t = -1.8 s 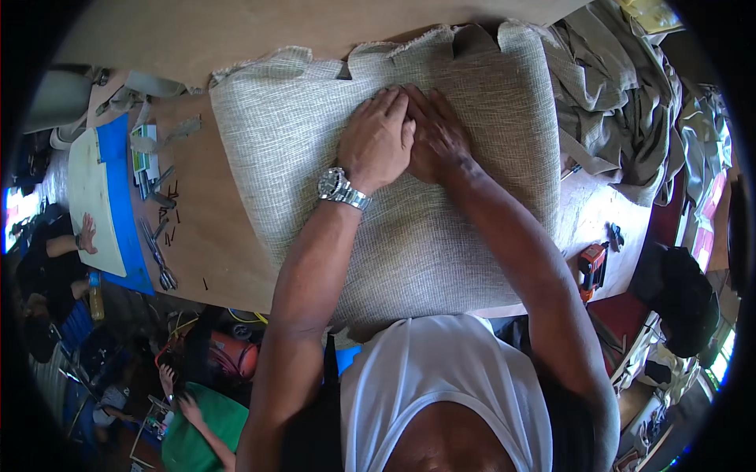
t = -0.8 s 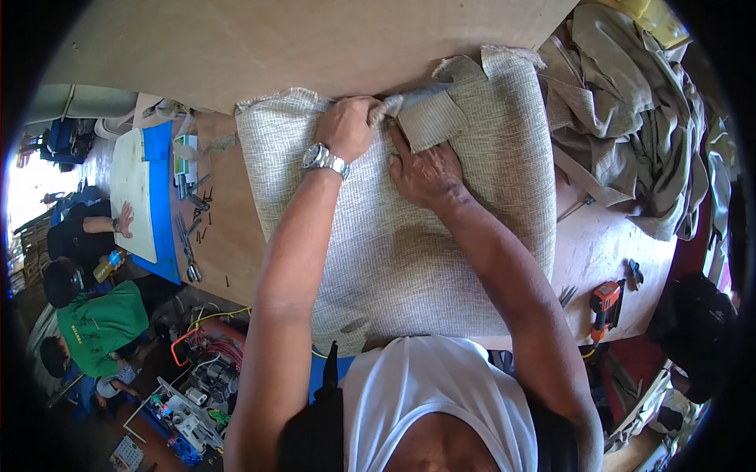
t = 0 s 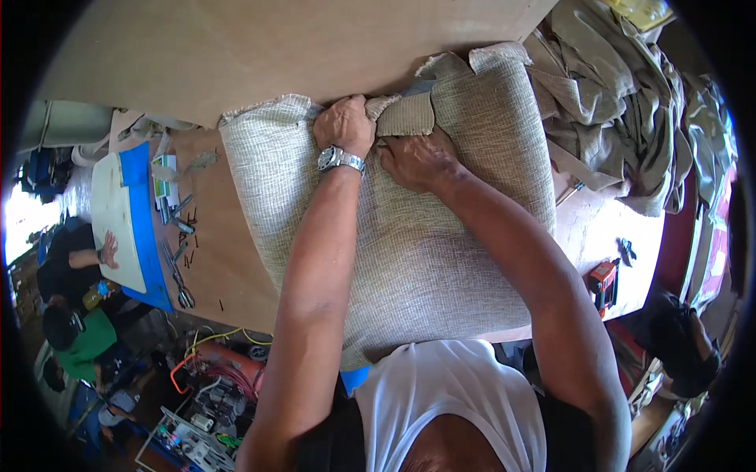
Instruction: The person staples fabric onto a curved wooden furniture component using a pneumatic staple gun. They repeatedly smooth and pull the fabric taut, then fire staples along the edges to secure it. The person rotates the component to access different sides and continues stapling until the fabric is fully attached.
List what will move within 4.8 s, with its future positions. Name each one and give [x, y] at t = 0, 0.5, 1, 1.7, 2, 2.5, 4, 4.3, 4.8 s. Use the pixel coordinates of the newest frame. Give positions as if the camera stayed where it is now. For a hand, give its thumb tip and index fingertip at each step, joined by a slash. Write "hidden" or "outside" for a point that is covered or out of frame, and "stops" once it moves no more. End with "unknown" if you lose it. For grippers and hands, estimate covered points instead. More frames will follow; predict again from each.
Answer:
orange and black pneumatic staple gun: [602, 284] [602, 284] [602, 284] [601, 289] [605, 278] [629, 276] [364, 101] stops
left hand: [360, 112]/[360, 104] [381, 159]/[366, 129] [374, 162]/[360, 125] [379, 135]/[360, 110] [379, 135]/[356, 110] [389, 134]/[363, 110] [401, 131]/[369, 113] [401, 135]/[370, 115] [404, 134]/[374, 118]
right hand: [382, 152]/[390, 136] [386, 142]/[390, 132] [375, 146]/[372, 136] [579, 307]/[588, 289] [589, 290]/[608, 289] [622, 294]/[625, 289] [375, 116]/[399, 87] [378, 117]/[400, 89] [382, 120]/[402, 93]

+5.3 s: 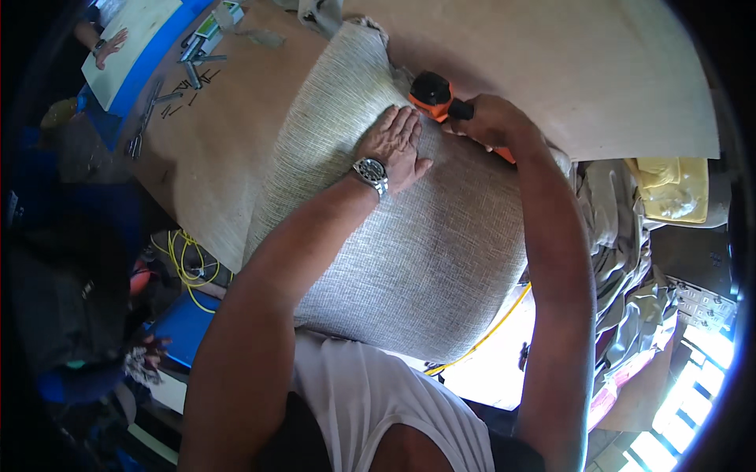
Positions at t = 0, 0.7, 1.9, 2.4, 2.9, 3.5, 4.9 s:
fabric-covered chair seat with plywood back: [390, 201] [390, 201] [390, 201] [390, 201] [390, 201] [390, 201] [412, 182]
orange and black pneumatic staple gun: [455, 110] [473, 106] [459, 107] [457, 108] [445, 105] [579, 331] [482, 367]
left hand: [426, 159]/[415, 119] [440, 158]/[423, 120] [440, 159]/[426, 121] [444, 160]/[426, 122] [441, 156]/[426, 119] [468, 146]/[442, 108] [281, 223]/[273, 196]
right hand: [452, 128]/[466, 127] [459, 120]/[475, 120] [443, 125]/[466, 125] [442, 126]/[461, 120] [448, 123]/[459, 113] [549, 351]/[565, 340] [483, 291]/[477, 273]

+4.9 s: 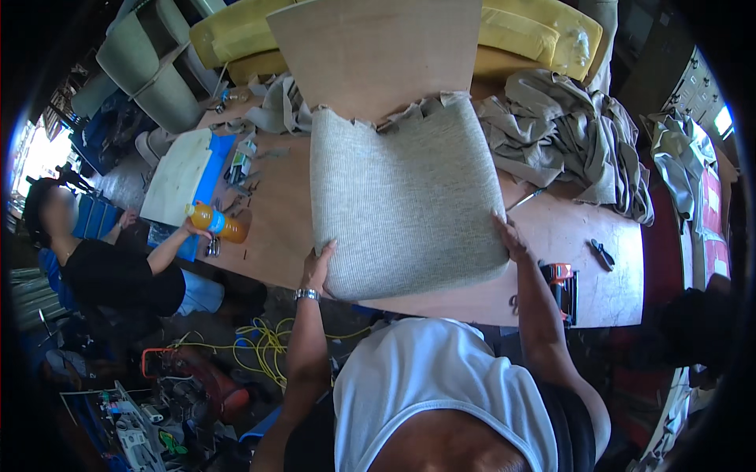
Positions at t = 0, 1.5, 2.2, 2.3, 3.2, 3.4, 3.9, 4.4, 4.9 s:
fabric-covered chair seat with plywood back: [402, 183] [400, 202] stops
orange and black pneumatic staple gun: [560, 289] [560, 289] [560, 289] [560, 289] [560, 289] [560, 291] [562, 295] [563, 299] [594, 280]
left hand: [333, 241]/[324, 241] [434, 311]/[425, 272] [427, 188]/[427, 169] [426, 186]/[427, 168] [428, 177]/[426, 166] [430, 179]/[426, 166] [430, 170]/[425, 155] [431, 170]/[423, 155] [435, 166]/[426, 155]
right hand: [493, 209]/[490, 212] [464, 289]/[468, 256] [432, 190]/[433, 174] [430, 187]/[432, 171] [431, 167]/[432, 166] [432, 171]/[433, 169] [544, 223]/[547, 211] [547, 309]/[565, 308] [584, 273]/[591, 286]

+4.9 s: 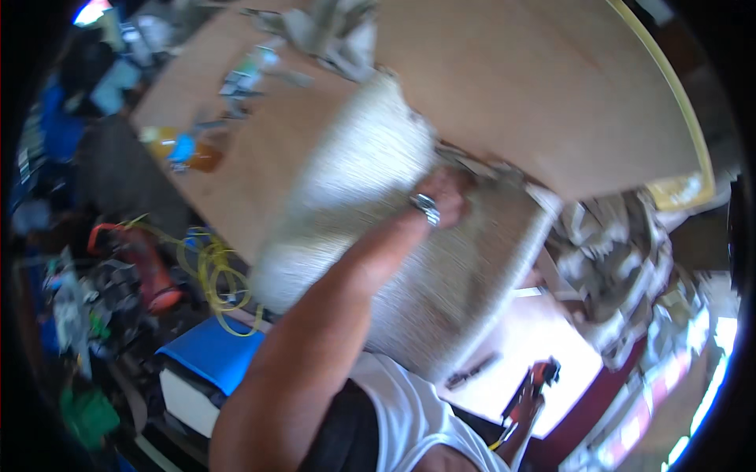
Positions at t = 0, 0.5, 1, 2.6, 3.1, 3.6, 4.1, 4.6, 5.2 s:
orange and black pneumatic staple gun: [532, 392] [532, 185] [502, 171] [500, 155] [478, 164] [494, 145] [476, 151] [479, 150] [468, 151]
left hand: [470, 202]/[468, 180] [478, 205]/[476, 182] [484, 211]/[482, 181] [491, 227]/[480, 192] [488, 228]/[477, 192] [476, 216]/[462, 179] [477, 215]/[461, 183] stops
right hand: [529, 383]/[525, 397] [518, 204]/[535, 197] [493, 188]/[508, 173] [495, 177]/[506, 162] [477, 185]/[488, 166] [480, 165]/[497, 161] [462, 167]/[485, 166] [464, 164]/[488, 163] [462, 172]/[478, 159]

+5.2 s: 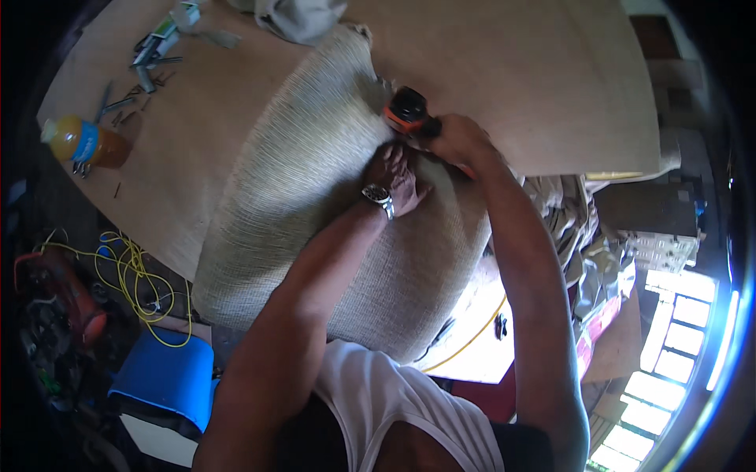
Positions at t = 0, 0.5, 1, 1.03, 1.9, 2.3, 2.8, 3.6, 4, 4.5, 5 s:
orange and black pneumatic staple gun: [421, 122] [416, 122] [423, 117] [429, 116] [451, 123] [428, 134] [434, 120] [501, 342] [463, 364] [463, 300] [455, 300]
left hand: [425, 186]/[402, 157] [430, 188]/[410, 152] [429, 182]/[411, 148] [430, 183]/[412, 149] [432, 183]/[412, 150] [429, 187]/[413, 156] [431, 185]/[416, 160] [426, 171]/[413, 140] [412, 195]/[397, 159] [312, 346]/[299, 319] [221, 217]/[197, 189]
right hand: [417, 145]/[430, 130] [415, 144]/[434, 127] [419, 136]/[433, 121] [421, 135]/[434, 120] [443, 146]/[458, 136] [437, 159]/[442, 136] [424, 139]/[440, 129] [482, 357]/[490, 351] [453, 366]/[451, 367] [451, 312]/[457, 298] [435, 311]/[446, 297]

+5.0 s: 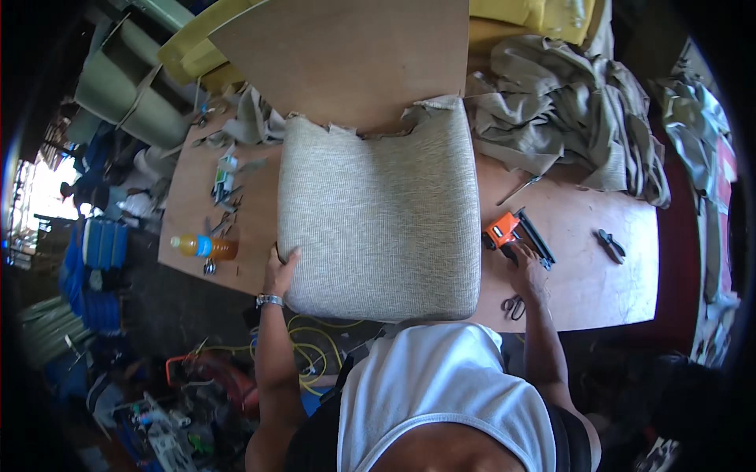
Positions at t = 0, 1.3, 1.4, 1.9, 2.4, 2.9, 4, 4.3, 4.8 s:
fabric-covered chair seat with plywood back: [378, 201] [337, 195] [341, 199] [343, 196] [363, 193] stops
left hand: [294, 250]/[281, 244] [420, 239]/[405, 188] [422, 241]/[406, 193] [352, 308]/[338, 271] [383, 288]/[385, 246] [404, 184]/[411, 164] [402, 164]/[413, 148] [405, 163]/[412, 142] [403, 172]/[413, 159]
right hand: [511, 262]/[516, 244] [492, 150]/[529, 118] [485, 137]/[508, 120] [484, 230]/[482, 227] [429, 254]/[413, 250] [397, 274]/[381, 261] [361, 265]/[382, 237] [357, 272]/[373, 244] [414, 197]/[424, 174]

